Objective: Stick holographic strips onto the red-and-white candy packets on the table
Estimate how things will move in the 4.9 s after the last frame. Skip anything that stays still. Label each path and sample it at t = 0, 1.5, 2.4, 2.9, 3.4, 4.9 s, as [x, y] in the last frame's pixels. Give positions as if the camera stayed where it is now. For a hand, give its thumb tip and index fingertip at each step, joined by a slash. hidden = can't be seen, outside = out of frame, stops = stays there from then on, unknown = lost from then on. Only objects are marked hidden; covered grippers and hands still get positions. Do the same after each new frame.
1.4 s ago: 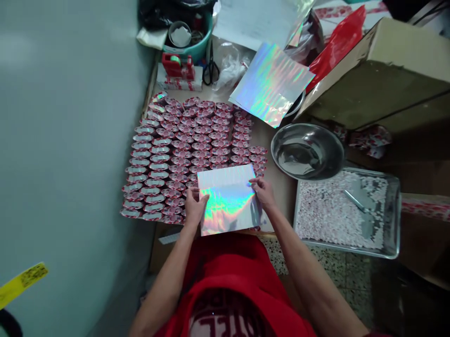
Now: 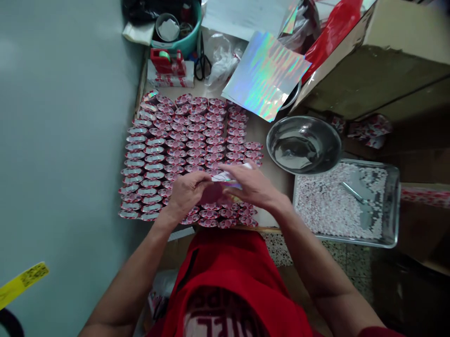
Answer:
holographic sticker sheet: [224, 185] [233, 170] [234, 172] [232, 174] [233, 177] [226, 191]
holographic strip: hidden hidden hidden hidden [201, 166] [174, 155]
left hand: [209, 182]/[213, 182] [202, 153]/[202, 159] [201, 160]/[203, 162] [200, 162]/[200, 166] [201, 164]/[203, 167] [165, 155]/[167, 159]
right hand: [225, 188]/[220, 178] [203, 167]/[199, 159] [205, 167]/[206, 167] [202, 164]/[203, 165] [203, 163]/[204, 166] [179, 150]/[181, 157]

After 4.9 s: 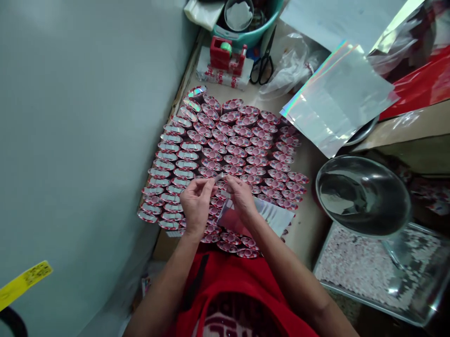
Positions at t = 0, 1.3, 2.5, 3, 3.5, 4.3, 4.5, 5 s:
holographic strip: [219, 178] [201, 162] [196, 139] stops
holographic strip: hidden hidden hidden [203, 142] [203, 143] [200, 129] stops
left hand: [213, 180]/[212, 182] [191, 156]/[193, 157] [190, 133]/[178, 128] [189, 139]/[196, 147] [199, 142]/[196, 145] [196, 124]/[193, 126] [196, 125]/[192, 124] [235, 154]/[235, 153]
right hand: [226, 174]/[222, 178] [206, 158]/[209, 167] [203, 141]/[210, 142] [203, 128]/[212, 136] [201, 126]/[212, 136] [207, 132]/[209, 131] [209, 132]/[211, 132] [227, 191]/[225, 191]

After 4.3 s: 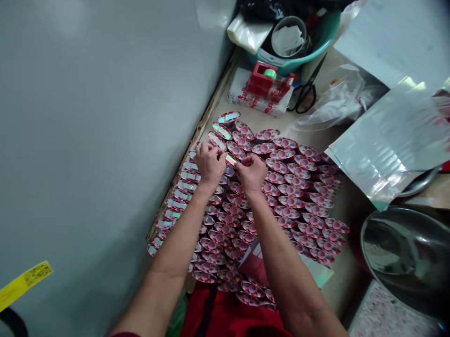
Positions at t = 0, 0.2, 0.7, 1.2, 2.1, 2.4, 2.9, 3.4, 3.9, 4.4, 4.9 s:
holographic sticker sheet: [285, 269] [285, 269] [285, 270] [281, 264] [289, 256] [280, 265] stops
holographic strip: hidden hidden hidden hidden hidden [302, 267] [257, 204] [237, 152] stops
left hand: [226, 153]/[223, 155] [226, 154]/[222, 153] [273, 197]/[272, 196] [272, 249]/[276, 233] [268, 242]/[270, 238] [268, 235]/[261, 224] [254, 197]/[248, 198] [231, 144]/[229, 145] [232, 144]/[230, 146] [228, 143]/[221, 138] [248, 166]/[240, 167]
right hand: [239, 164]/[241, 163] [240, 163]/[243, 163] [263, 242]/[259, 242] [343, 288]/[343, 278] [288, 286]/[282, 276] [314, 279]/[304, 272] [268, 208]/[265, 207] [246, 154]/[244, 157] [245, 155]/[243, 158] [244, 154]/[247, 160] [257, 140]/[255, 157]

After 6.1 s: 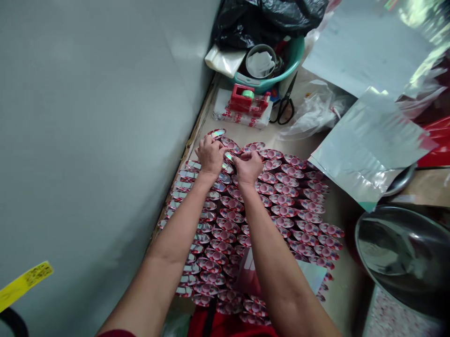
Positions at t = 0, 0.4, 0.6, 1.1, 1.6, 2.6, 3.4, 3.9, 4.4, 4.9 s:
holographic sticker sheet: [281, 279] [281, 279] [281, 279] [282, 281] [286, 271] [275, 268] stops
holographic strip: hidden hidden hidden hidden [278, 259] [257, 192] [231, 147] stops
holographic strip: hidden hidden hidden hidden hidden hidden hidden [255, 168] [258, 174] [257, 151]
left hand: [227, 147]/[223, 149] [227, 146]/[215, 138] [225, 142]/[216, 140] [269, 260]/[266, 254] [270, 251]/[268, 250] [248, 185]/[245, 188] [223, 141]/[219, 140] [237, 146]/[233, 152] [263, 172]/[253, 176] [247, 151]/[245, 154]
right hand: [235, 157]/[241, 157] [235, 159]/[242, 159] [255, 164]/[257, 162] [294, 269]/[288, 254] [283, 280]/[275, 268] [268, 194]/[266, 198] [240, 151]/[238, 153] [263, 143]/[264, 152] [265, 147]/[271, 154] [265, 146]/[269, 140]

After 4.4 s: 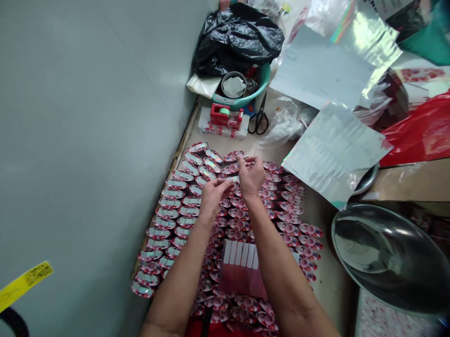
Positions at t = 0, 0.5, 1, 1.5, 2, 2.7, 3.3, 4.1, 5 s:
holographic sticker sheet: [259, 271] [259, 271] [259, 271] [259, 271] [256, 270] [265, 275] [271, 287] stops
holographic strip: [234, 180] [236, 159] [234, 156] stops
holographic strip: hidden hidden hidden hidden hidden [275, 272] [270, 226] [287, 220] [245, 182]
left hand: [236, 177]/[230, 182] [227, 160]/[225, 162] [225, 157]/[225, 159] [216, 162]/[207, 161] [251, 252]/[249, 247] [251, 260]/[246, 259] [258, 221]/[261, 223] [265, 218]/[267, 229] [236, 181]/[234, 181]
right hand: [238, 155]/[246, 162] [241, 154]/[246, 149] [242, 153]/[241, 146] [252, 158]/[257, 156] [276, 259]/[273, 242] [279, 291]/[274, 281] [273, 225]/[272, 227] [292, 217]/[289, 220] [253, 178]/[253, 180]

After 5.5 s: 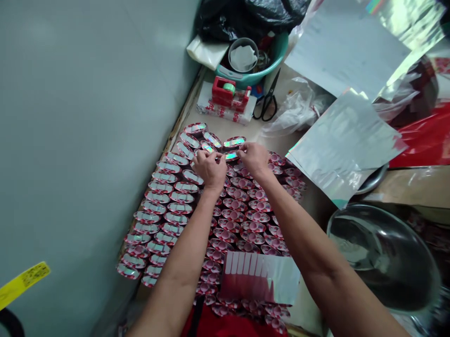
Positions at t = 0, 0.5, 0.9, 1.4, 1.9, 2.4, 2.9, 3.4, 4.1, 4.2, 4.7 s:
holographic sticker sheet: [260, 278] [260, 278] [260, 278] [260, 278] [260, 278] [260, 278] [262, 277] [263, 284] [269, 296] stops
holographic strip: hidden hidden [247, 161] [251, 160] [252, 147] stops
holographic strip: hidden hidden hidden hidden hidden hidden hidden [281, 261] [295, 285] [284, 268] [246, 214]
left hand: [223, 156]/[222, 156] [223, 155]/[212, 152] [236, 160]/[238, 168] [245, 155]/[241, 160] [243, 142]/[241, 144] [246, 136]/[234, 131] [273, 267]/[269, 256] [283, 266]/[279, 267] [267, 245]/[271, 251] [259, 238]/[263, 246] [240, 207]/[236, 207]
right hand: [239, 152]/[240, 152] [240, 151]/[249, 145] [246, 146]/[257, 147] [255, 155]/[264, 152] [261, 148]/[267, 144] [258, 139]/[268, 141] [315, 257]/[305, 249] [283, 272]/[278, 254] [306, 293]/[300, 285] [293, 273]/[290, 268] [257, 215]/[255, 217]

